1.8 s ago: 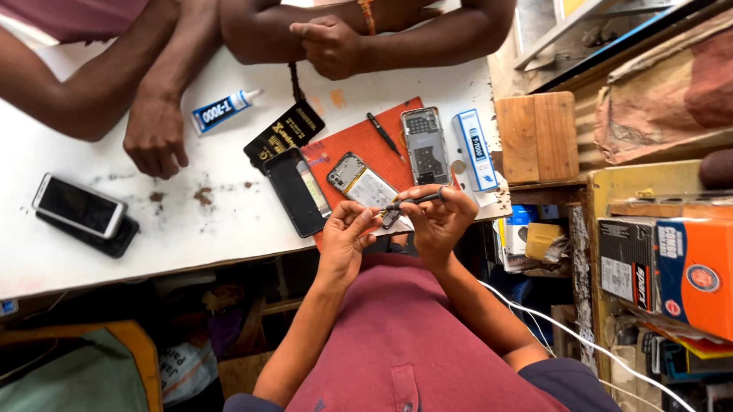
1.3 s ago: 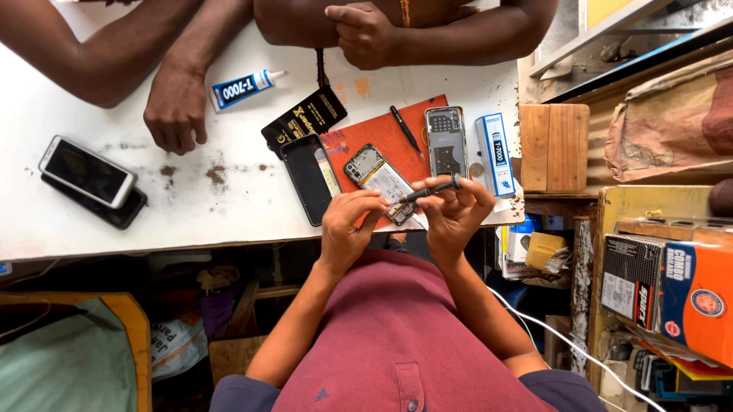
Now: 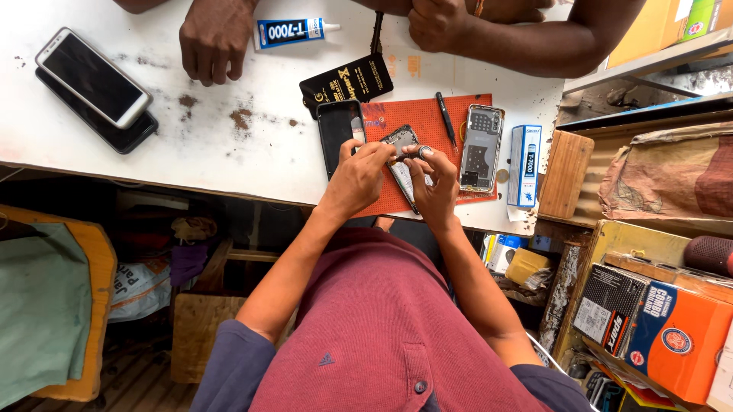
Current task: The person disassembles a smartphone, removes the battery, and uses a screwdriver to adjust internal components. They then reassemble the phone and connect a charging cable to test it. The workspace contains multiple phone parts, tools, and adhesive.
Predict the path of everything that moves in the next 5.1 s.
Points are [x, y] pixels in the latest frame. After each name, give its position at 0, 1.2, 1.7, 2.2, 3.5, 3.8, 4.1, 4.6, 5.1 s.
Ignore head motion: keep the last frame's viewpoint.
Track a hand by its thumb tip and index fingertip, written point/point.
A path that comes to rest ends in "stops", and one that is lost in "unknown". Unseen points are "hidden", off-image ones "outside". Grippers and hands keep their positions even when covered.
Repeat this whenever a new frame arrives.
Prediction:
black precision screwdriver: [412, 154] [416, 161] [411, 156] [413, 163] [414, 156] [415, 158] [419, 158] [362, 161] [362, 155]
left hand: [376, 167]/[392, 153] [317, 149]/[311, 142] [350, 179]/[347, 174] [345, 178]/[333, 163] [320, 156]/[317, 158] [320, 156]/[317, 159] [322, 158]/[318, 156] [329, 157]/[316, 148] [321, 155]/[319, 149]
right hand: [408, 164]/[427, 152] [409, 170]/[423, 162] [406, 166]/[421, 161] [403, 161]/[425, 158] [406, 169]/[428, 158] [411, 165]/[431, 156] [414, 165]/[441, 157] [354, 172]/[374, 154] [356, 165]/[375, 148]

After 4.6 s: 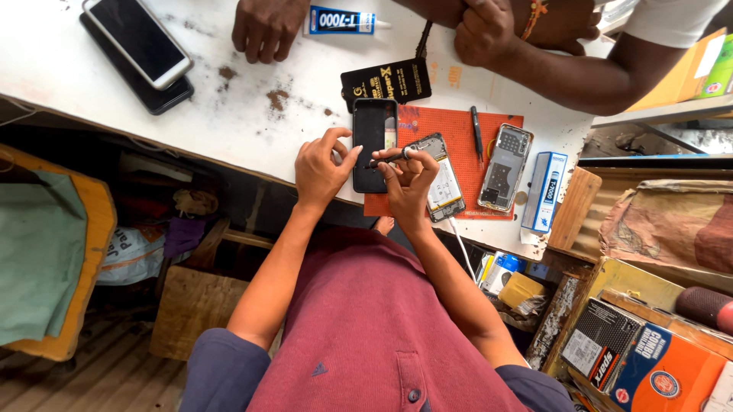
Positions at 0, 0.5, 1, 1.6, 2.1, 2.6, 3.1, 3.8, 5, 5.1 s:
black precision screwdriver: [393, 157] [395, 151] [375, 153] [366, 163] [364, 151] [361, 149] [360, 151] [368, 149] [374, 155] [393, 166]
left hand: [359, 147]/[348, 136] [352, 144]/[351, 138] [358, 150]/[349, 135] [355, 154]/[348, 150] [353, 156]/[349, 155] [352, 157]/[348, 156] [354, 155]/[351, 154] [356, 149]/[352, 151] [348, 156]/[348, 158] [367, 172]/[371, 170]
right hand: [382, 167]/[407, 153] [385, 160]/[410, 147] [373, 162]/[373, 148] [357, 173]/[366, 166] [358, 167]/[370, 164] [354, 167]/[369, 159] [361, 166]/[371, 159] [366, 157]/[375, 155] [367, 165]/[375, 162] [379, 177]/[382, 176]

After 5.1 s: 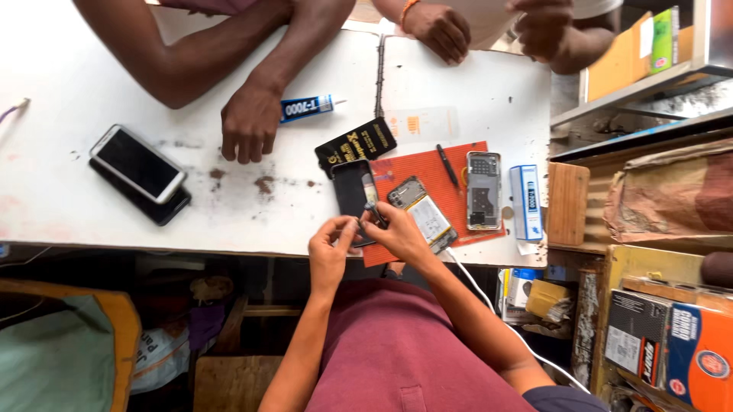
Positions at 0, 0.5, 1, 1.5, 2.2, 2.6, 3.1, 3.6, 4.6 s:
black precision screwdriver: [374, 213] [425, 235] [469, 224] [486, 225] [491, 220] [482, 225] [483, 219] [474, 212] [453, 192]
left hand: [352, 224]/[356, 222] [397, 239]/[400, 241] [417, 235]/[418, 238] [422, 233]/[423, 237] [429, 230]/[430, 234] [442, 242]/[440, 244] [442, 235]/[437, 233] [444, 218]/[438, 214] [418, 199]/[430, 196]
right hand: [365, 226]/[367, 224] [411, 244]/[405, 239] [461, 231]/[494, 206] [475, 231]/[509, 217] [479, 226]/[515, 211] [470, 231]/[508, 212] [472, 233]/[505, 215] [471, 223]/[501, 210] [451, 198]/[471, 186]

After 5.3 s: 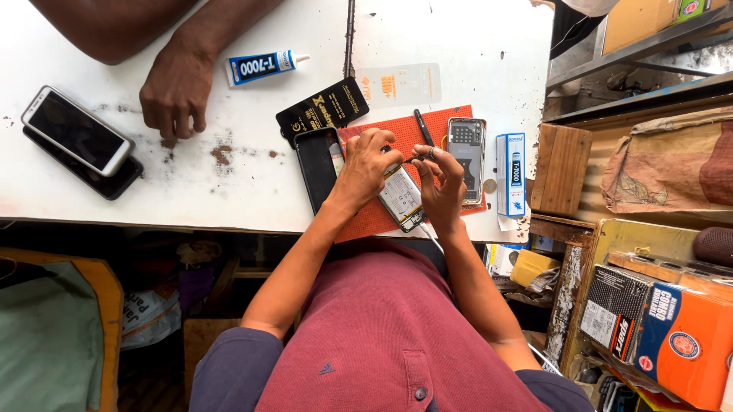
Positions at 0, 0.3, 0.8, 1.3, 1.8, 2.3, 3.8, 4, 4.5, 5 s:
black precision screwdriver: [417, 158] [417, 159] [413, 161] [411, 159] [410, 156] [398, 158] [332, 138] [341, 138] [350, 142] [334, 165]
black phone case: [320, 167] [320, 167] [320, 167] [320, 167] [320, 167] [320, 167] [321, 186] [319, 185] [311, 189] [309, 189]
left hand: [386, 162]/[399, 160] [380, 159]/[391, 151] [270, 181]/[274, 171] [268, 181]/[268, 173] [269, 178]/[269, 170] [300, 175]/[282, 164] [308, 177]/[301, 160] stops
right hand: [417, 164]/[435, 152] [411, 164]/[430, 152] [412, 163]/[425, 155] [412, 163]/[423, 158] [409, 160]/[425, 155] [400, 159]/[413, 150] [337, 137]/[351, 124] [344, 138]/[361, 125] [350, 142]/[365, 126] [326, 169]/[325, 156]

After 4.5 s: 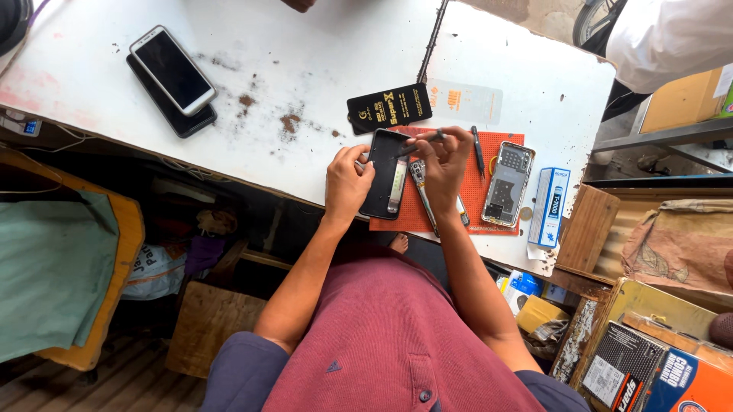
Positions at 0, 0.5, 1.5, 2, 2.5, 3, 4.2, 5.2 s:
black precision screwdriver: [421, 142] [399, 160] [488, 175] [459, 174] [448, 176] [459, 170] hidden [471, 163]
left hand: [369, 164]/[368, 149] [367, 162]/[367, 149] [352, 160]/[353, 153] stops
right hand: [422, 142]/[441, 130] [390, 162]/[393, 150] [481, 175]/[485, 171] [451, 174]/[455, 169] [442, 177]/[443, 169] [451, 171]/[449, 158] unknown

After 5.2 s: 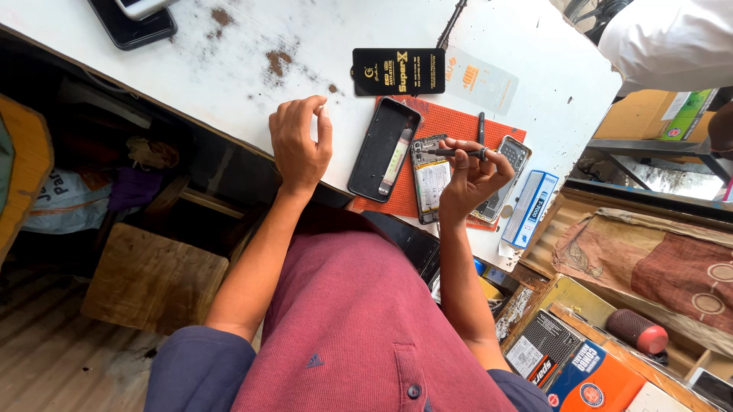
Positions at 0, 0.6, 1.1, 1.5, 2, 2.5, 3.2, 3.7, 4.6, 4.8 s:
black precision screwdriver: [458, 152] [453, 150] [445, 155] [441, 155] [443, 160] [442, 164] [474, 154] [385, 125] [480, 223] [467, 229]
right hand: [462, 151]/[487, 151] [453, 154]/[477, 150] [438, 157]/[458, 154] [433, 163]/[455, 161] [436, 161]/[458, 160] [438, 166]/[460, 167] [468, 150]/[491, 137] [375, 122]/[379, 117] [467, 217]/[470, 218] [457, 224]/[461, 224]

